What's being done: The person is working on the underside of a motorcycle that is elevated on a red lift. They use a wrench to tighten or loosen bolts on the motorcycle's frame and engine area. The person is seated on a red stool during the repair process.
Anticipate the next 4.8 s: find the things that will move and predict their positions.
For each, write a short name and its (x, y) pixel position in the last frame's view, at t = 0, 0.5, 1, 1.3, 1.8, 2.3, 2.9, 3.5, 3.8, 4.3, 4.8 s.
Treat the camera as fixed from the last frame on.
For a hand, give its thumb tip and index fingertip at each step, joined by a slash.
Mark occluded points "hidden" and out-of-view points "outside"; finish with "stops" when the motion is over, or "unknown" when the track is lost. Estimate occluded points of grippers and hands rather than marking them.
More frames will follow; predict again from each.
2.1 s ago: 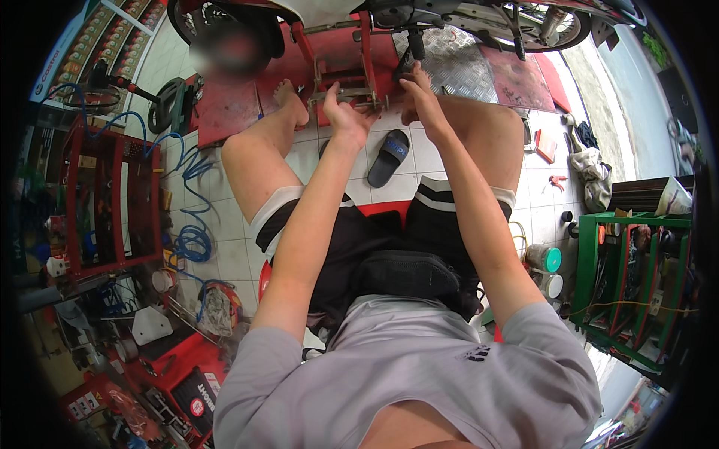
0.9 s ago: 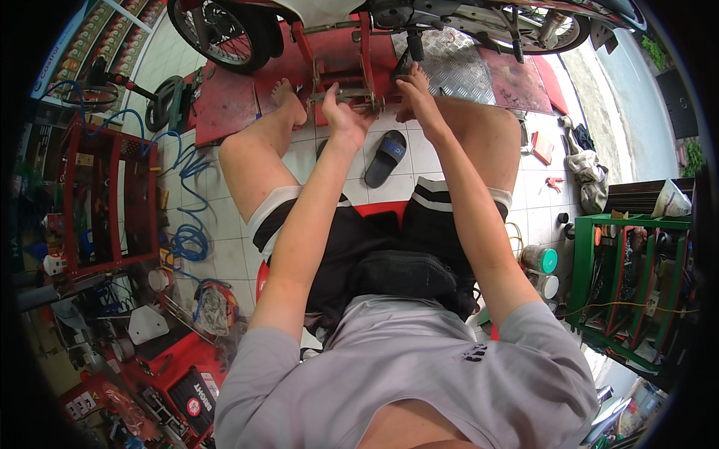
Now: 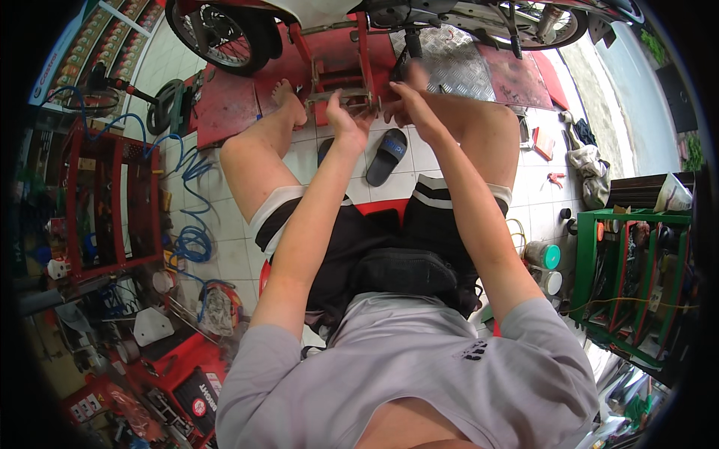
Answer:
left hand: (339, 91)/(357, 89) (357, 104)/(357, 102) (352, 106)/(355, 107) (353, 105)/(357, 108) (357, 101)/(360, 105) (362, 100)/(364, 103) stops
right hand: (394, 84)/(386, 90) (390, 77)/(369, 83) (390, 74)/(368, 80) (393, 75)/(370, 80) (397, 75)/(373, 79) stops

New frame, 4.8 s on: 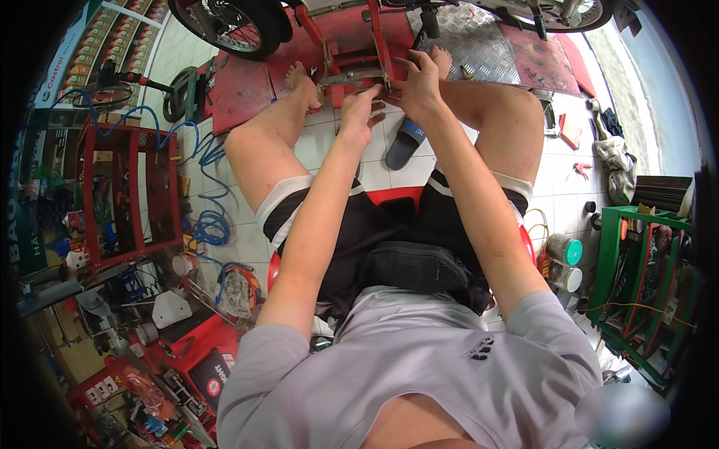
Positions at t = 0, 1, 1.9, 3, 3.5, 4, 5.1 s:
small metal wrench: (366, 91) (364, 89) (374, 107) (387, 114) (404, 99) (343, 109) (346, 106)
short metal bolt with spacer: (466, 72) (466, 72) (466, 72) (476, 70) (474, 41) (343, 109) (358, 106)
left hand: (376, 81)/(377, 89) (374, 80)/(374, 87) (381, 100)/(383, 108) (399, 112)/(402, 114) (417, 95)/(423, 109) (346, 106)/(353, 105) (340, 114)/(340, 105)
right hand: (412, 52)/(391, 57) (411, 52)/(391, 58) (488, 17)/(481, 17) (480, 79)/(477, 74) (490, 48)/(489, 42) (359, 122)/(359, 109) (363, 106)/(357, 102)

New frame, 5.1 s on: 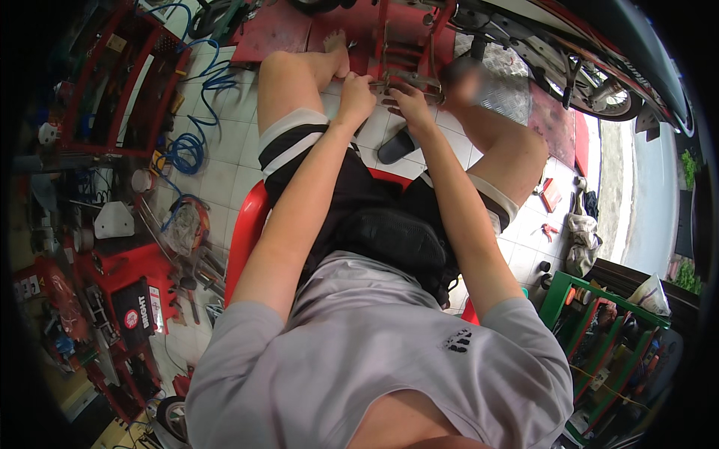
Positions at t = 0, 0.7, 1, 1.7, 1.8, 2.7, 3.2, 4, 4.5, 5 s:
right hand: (391, 89)/(386, 84) (385, 94)/(382, 83) (386, 94)/(383, 82) (381, 92)/(383, 82) (381, 92)/(382, 82) (378, 89)/(379, 80) (374, 90)/(378, 84) (384, 108)/(389, 82) (381, 104)/(387, 89) (379, 103)/(385, 87)

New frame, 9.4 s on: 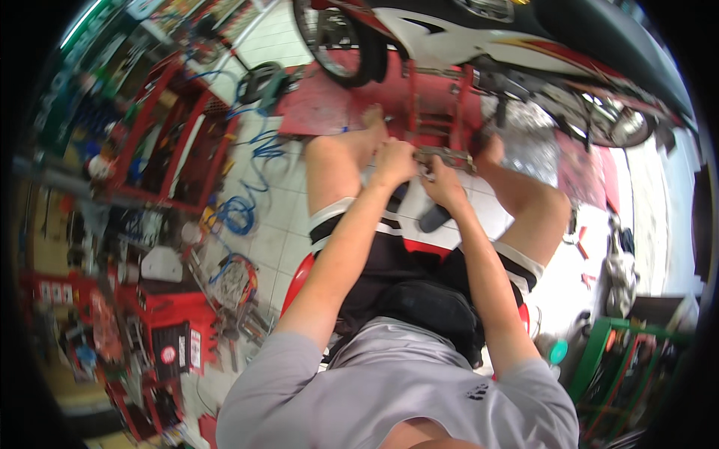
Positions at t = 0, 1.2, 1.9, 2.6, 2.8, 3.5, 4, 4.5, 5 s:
small metal wrench: (417, 158) (417, 157) (419, 155) (419, 158) (419, 154) (402, 125) (406, 130) (405, 134) (405, 138)
left hand: (416, 163)/(416, 159) (412, 162)/(416, 156) (414, 161)/(416, 156) (414, 164)/(415, 158) (414, 161)/(416, 154) (409, 130)/(405, 137) stops

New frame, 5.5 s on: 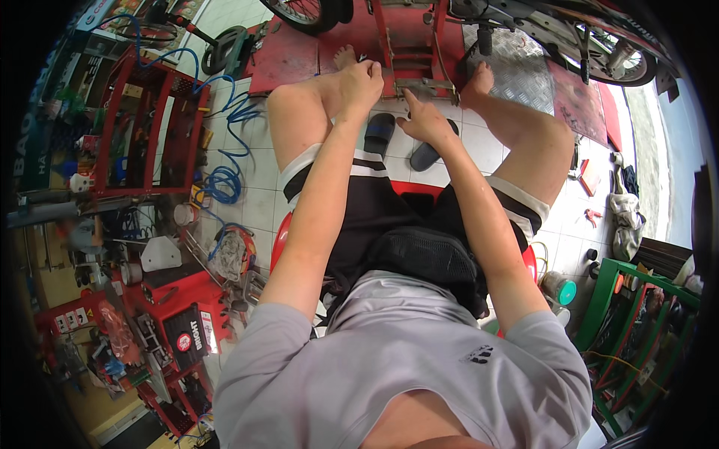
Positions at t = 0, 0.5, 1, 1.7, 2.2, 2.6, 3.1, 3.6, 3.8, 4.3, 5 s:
left hand: (380, 64)/(378, 72) (384, 72)/(381, 79) (382, 65)/(380, 74) (378, 62)/(377, 71) (380, 65)/(377, 75) (379, 64)/(377, 75) (375, 65)/(381, 80) (379, 65)/(378, 73) (362, 68)/(363, 70) (373, 70)/(373, 83) (371, 68)/(374, 77)
right hand: (399, 121)/(406, 90) (400, 117)/(405, 88) (401, 115)/(407, 88) (402, 111)/(409, 89) (402, 112)/(408, 90) (403, 115)/(407, 93) (411, 102)/(406, 101) (411, 96)/(402, 97) (399, 93)/(390, 95) (406, 91)/(400, 97) (409, 94)/(401, 97)

